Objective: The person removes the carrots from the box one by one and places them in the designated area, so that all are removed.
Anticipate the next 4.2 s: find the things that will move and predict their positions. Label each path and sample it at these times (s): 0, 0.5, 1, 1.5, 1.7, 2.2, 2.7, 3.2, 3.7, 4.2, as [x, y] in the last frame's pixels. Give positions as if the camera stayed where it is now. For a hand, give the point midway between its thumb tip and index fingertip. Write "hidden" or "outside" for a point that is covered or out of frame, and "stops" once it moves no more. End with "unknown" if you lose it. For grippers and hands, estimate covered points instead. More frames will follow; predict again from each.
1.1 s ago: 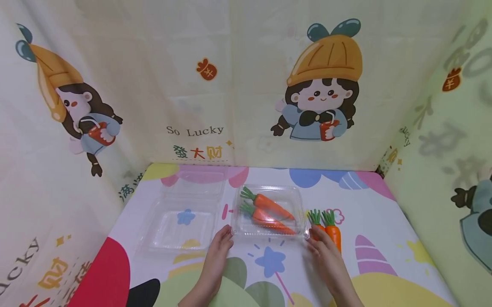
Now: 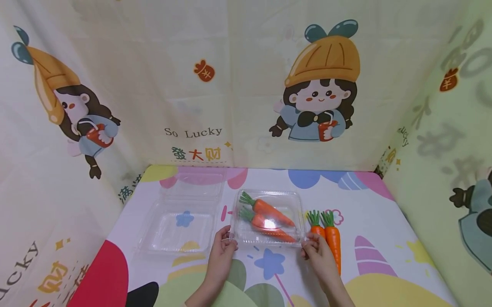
orange toy carrot: [268, 227] [267, 227] [267, 228] [268, 229] [268, 229] [265, 229] [270, 233] [271, 236] stops
left hand: [232, 236] [234, 238] [236, 237] [235, 238] [240, 243] [248, 252] [228, 238] [230, 227] stops
right hand: [306, 240] [306, 241] [306, 242] [306, 241] [304, 242] [301, 244] [310, 246] [310, 248] [312, 226] [312, 190]

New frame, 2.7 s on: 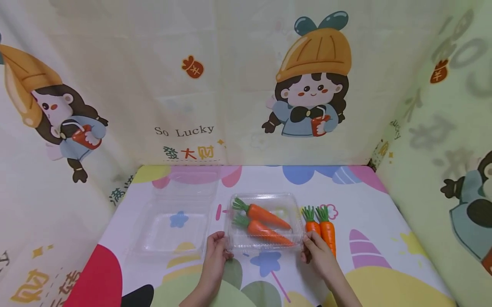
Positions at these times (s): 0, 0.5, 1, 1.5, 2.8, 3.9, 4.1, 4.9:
left hand: [223, 238] [225, 227] [225, 225] [226, 225] [225, 224] stops
right hand: [305, 243] [305, 245] [306, 222] [306, 186] [292, 183] [270, 203] [261, 222] [256, 235]

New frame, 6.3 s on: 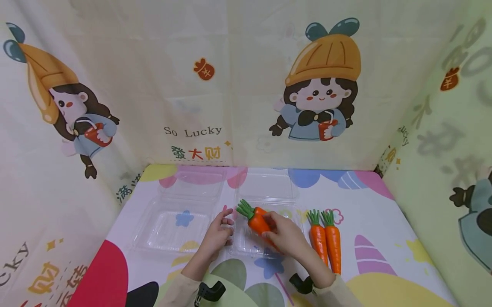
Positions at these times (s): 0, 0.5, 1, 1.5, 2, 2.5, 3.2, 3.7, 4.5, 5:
orange toy carrot: [265, 231] [271, 221] [275, 220] [294, 230] [323, 241] [348, 242] [351, 248] [349, 249] [358, 256] [358, 256]
right hand: [262, 229] [271, 213] [280, 207] [298, 215] [327, 225] [351, 231] [355, 235] [356, 235] [349, 221] [310, 213]

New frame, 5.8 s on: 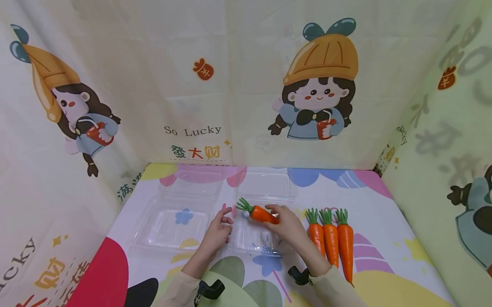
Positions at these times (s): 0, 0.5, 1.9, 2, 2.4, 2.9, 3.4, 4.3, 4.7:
orange toy carrot: [267, 217] [264, 227] [294, 208] [298, 210] [315, 215] [348, 227] [365, 244] [363, 248] [363, 247]
right hand: [264, 218] [259, 228] [292, 203] [296, 205] [315, 211] [348, 223] [367, 240] [369, 239] [370, 236]

